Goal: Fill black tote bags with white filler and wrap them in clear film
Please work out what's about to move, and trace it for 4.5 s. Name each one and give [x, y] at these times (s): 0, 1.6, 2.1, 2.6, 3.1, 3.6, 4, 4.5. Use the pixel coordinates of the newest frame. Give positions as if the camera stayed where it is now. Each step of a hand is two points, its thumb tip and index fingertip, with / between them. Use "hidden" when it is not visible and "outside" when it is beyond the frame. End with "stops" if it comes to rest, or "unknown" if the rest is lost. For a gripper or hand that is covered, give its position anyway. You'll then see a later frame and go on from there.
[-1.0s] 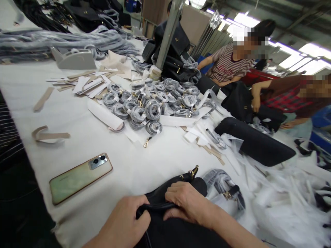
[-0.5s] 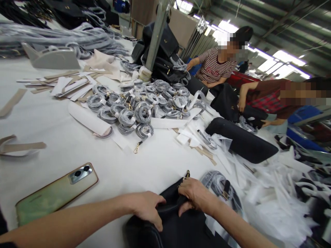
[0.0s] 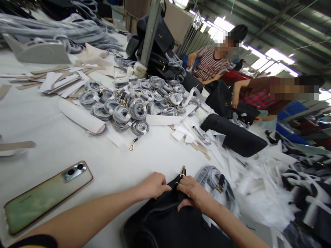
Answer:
black tote bag: [173, 222] outside outside outside outside outside outside outside
left hand: [171, 187]/[165, 190] [143, 219]/[143, 202] unknown
right hand: [177, 212]/[179, 195] outside outside outside outside outside outside outside

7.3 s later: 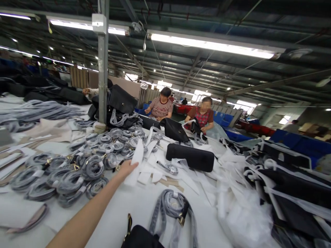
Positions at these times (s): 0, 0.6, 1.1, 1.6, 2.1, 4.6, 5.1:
black tote bag: [142, 240] [142, 240] [142, 240] [142, 240] [142, 240] outside outside
white foam filler piece: [134, 163] [134, 170] outside hidden outside outside outside
left hand: [137, 165]/[134, 166] [140, 169]/[140, 175] outside unknown

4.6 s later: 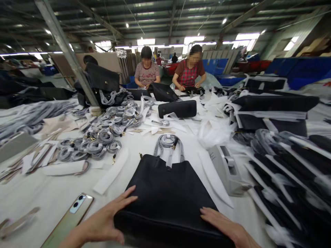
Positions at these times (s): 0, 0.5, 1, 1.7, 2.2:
left hand: [121, 245]/[134, 198] [135, 195]/[133, 198] [137, 189]/[133, 196] [183, 238]/[180, 197] [181, 231]/[179, 193]
right hand: [212, 247]/[200, 213] [198, 202]/[202, 208] [196, 193]/[196, 190] [174, 212]/[166, 195] [174, 204]/[164, 187]

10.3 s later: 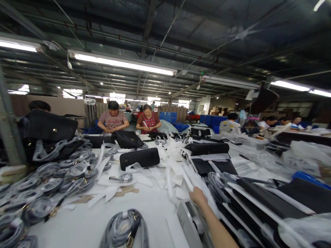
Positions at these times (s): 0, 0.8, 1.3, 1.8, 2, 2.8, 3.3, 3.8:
clear film strip: [186, 179] [162, 183] outside outside outside outside outside outside
right hand: [189, 189]/[192, 190] [200, 194]/[200, 194] outside outside outside outside outside outside

